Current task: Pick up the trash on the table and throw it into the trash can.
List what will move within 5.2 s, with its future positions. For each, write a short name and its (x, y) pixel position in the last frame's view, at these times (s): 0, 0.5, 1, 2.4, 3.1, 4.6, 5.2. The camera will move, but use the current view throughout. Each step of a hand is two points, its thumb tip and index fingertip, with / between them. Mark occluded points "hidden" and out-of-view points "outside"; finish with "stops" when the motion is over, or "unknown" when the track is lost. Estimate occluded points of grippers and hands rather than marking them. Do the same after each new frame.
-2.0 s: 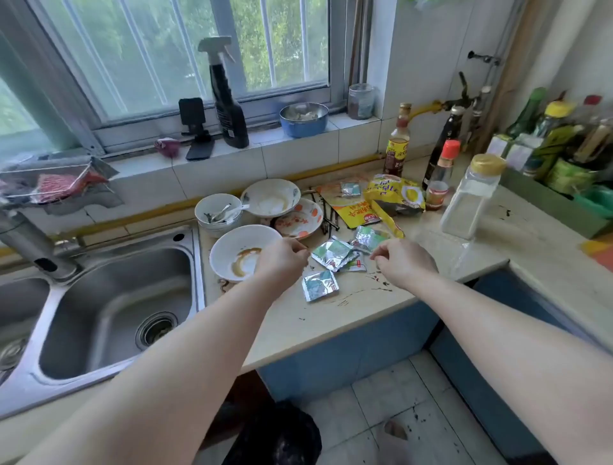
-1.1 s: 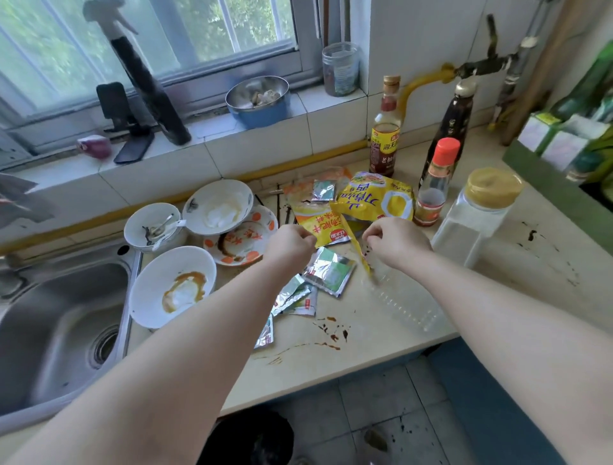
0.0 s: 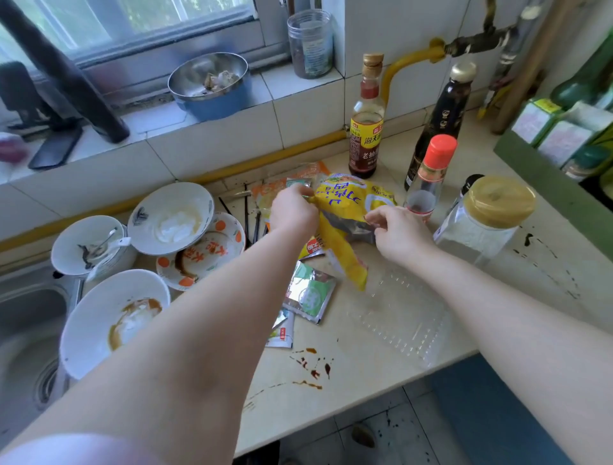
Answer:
yellow noodle bag: (347, 206) (287, 175) (228, 222) (268, 212) (178, 214) (236, 186) (238, 192)
orange and yellow seasoning pouch: (278, 190) (278, 190) (312, 212) (325, 211) (325, 211) (314, 225) (312, 226)
clear plastic tray: (406, 314) (406, 314) (406, 314) (396, 316) (301, 256) (294, 190) (294, 190)
left hand: (306, 204)/(311, 187) (223, 167)/(219, 173) (147, 210)/(146, 226) (213, 179)/(200, 199) (90, 184)/(84, 203) (181, 147)/(171, 191) (181, 167)/(179, 197)
right hand: (381, 227)/(365, 215) (354, 247)/(357, 205) (314, 253)/(317, 228) (372, 269)/(345, 277) (328, 256)/(335, 244) (339, 214)/(359, 208) (328, 221)/(340, 216)

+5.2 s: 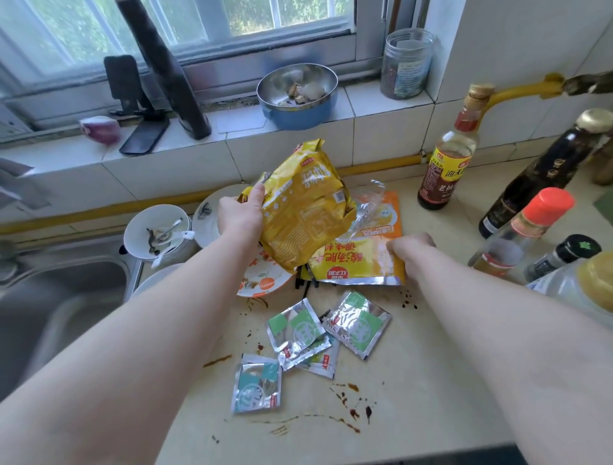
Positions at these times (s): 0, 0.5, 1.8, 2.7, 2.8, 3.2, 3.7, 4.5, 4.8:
yellow noodle bag: (303, 205) (303, 198) (307, 369) outside outside outside outside outside outside
orange and yellow seasoning pouch: (362, 245) (385, 232) (349, 398) outside outside outside outside outside outside
left hand: (258, 175)/(248, 202) (254, 173)/(236, 192) (245, 316)/(243, 313) outside outside outside outside outside outside
right hand: (389, 250)/(402, 247) (419, 219)/(418, 217) (346, 388)/(344, 364) outside outside outside outside outside outside/(242, 463)

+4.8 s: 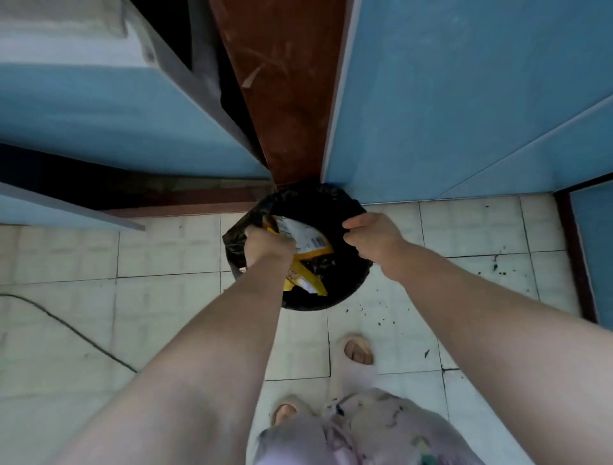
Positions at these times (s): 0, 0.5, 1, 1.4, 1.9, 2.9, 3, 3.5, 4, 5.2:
yellow noodle bag: (300, 276) (303, 255) stops
orange and yellow seasoning pouch: (305, 238) (316, 224) (316, 224) (316, 224) (316, 224) (316, 224) (316, 224) (316, 224) (316, 224) hidden
left hand: (291, 240)/(259, 236) (262, 225)/(275, 237) unknown
right hand: (347, 237)/(339, 224) (351, 256)/(337, 240) (513, 125)/(423, 133) unknown

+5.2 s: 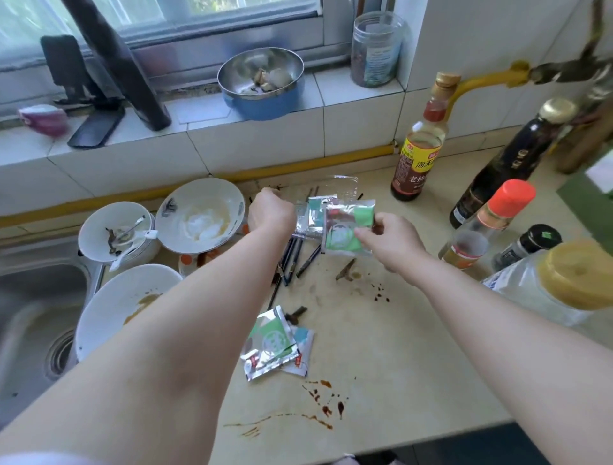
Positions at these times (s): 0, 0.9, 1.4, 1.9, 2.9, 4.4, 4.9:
clear plastic tray: (330, 197) (330, 197) (330, 197) (330, 197) (330, 197) (325, 213) (328, 211)
teal foil sachet: (308, 217) (303, 229) (303, 229) (303, 229) (303, 229) hidden hidden
green foil sachet: (347, 227) (310, 212) (311, 213) (311, 213) (311, 213) hidden hidden
green foil sachet: (268, 342) (268, 342) (268, 342) (266, 344) (232, 287) (323, 195) (324, 198)
white and blue sachet: (299, 353) (299, 353) (299, 353) (299, 353) (287, 352) (334, 222) (339, 220)
left hand: (279, 203)/(277, 193) (249, 264)/(252, 262) (254, 301)/(254, 296) (258, 339)/(247, 319) (213, 276)/(213, 275) (282, 201)/(274, 202) (291, 217)/(281, 213)
right hand: (356, 226)/(358, 231) (320, 215)/(320, 206) (297, 275)/(292, 275) (305, 309)/(299, 308) (295, 347)/(297, 330) (351, 203)/(358, 209) (357, 221)/(362, 206)

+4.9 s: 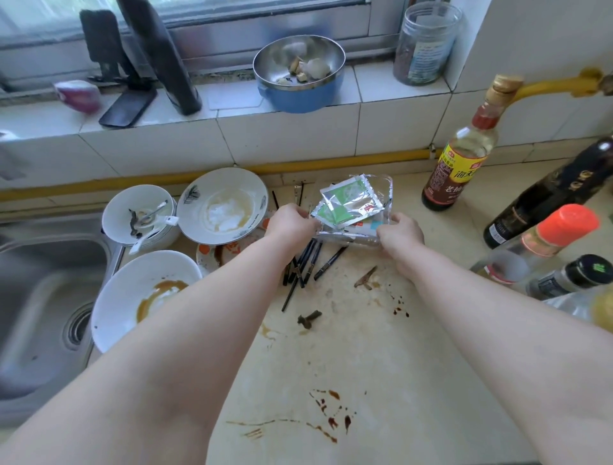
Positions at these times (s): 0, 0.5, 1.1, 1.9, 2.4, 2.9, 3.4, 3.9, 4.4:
clear plastic tray: (352, 213) (337, 212) (293, 319) outside outside outside outside outside outside
green foil sachet: (351, 200) (336, 201) (287, 304) outside outside hidden hidden hidden hidden
white and blue sachet: (364, 225) (349, 232) (299, 347) outside outside hidden hidden hidden hidden
left hand: (314, 217)/(304, 212) (303, 216)/(289, 222) (238, 323)/(248, 313) outside outside outside outside/(197, 451) outside outside
right hand: (383, 228)/(389, 212) (375, 235)/(380, 214) (325, 342)/(332, 327) outside outside outside (236, 462)/(238, 457) outside outside

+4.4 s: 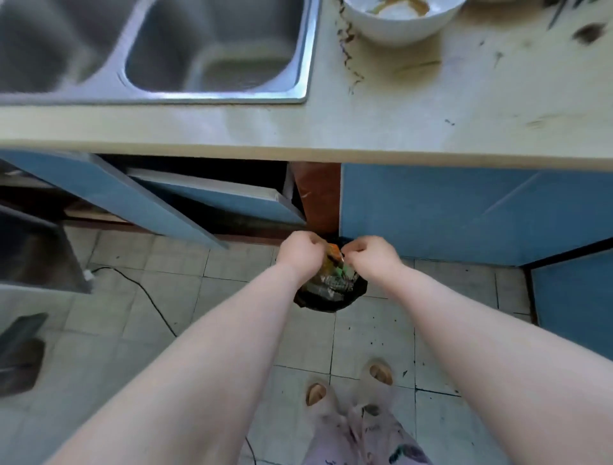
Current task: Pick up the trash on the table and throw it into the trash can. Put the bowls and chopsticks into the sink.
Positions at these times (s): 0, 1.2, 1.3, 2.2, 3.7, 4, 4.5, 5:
large white bowl with sauce stain: (402, 14) (402, 14) (402, 14) (402, 14) (402, 14) (396, 5) (390, 23) outside
left hand: (321, 244)/(327, 252) outside outside outside outside outside (337, 12)/(334, 25) outside
right hand: (349, 252)/(339, 252) outside outside outside outside outside outside outside

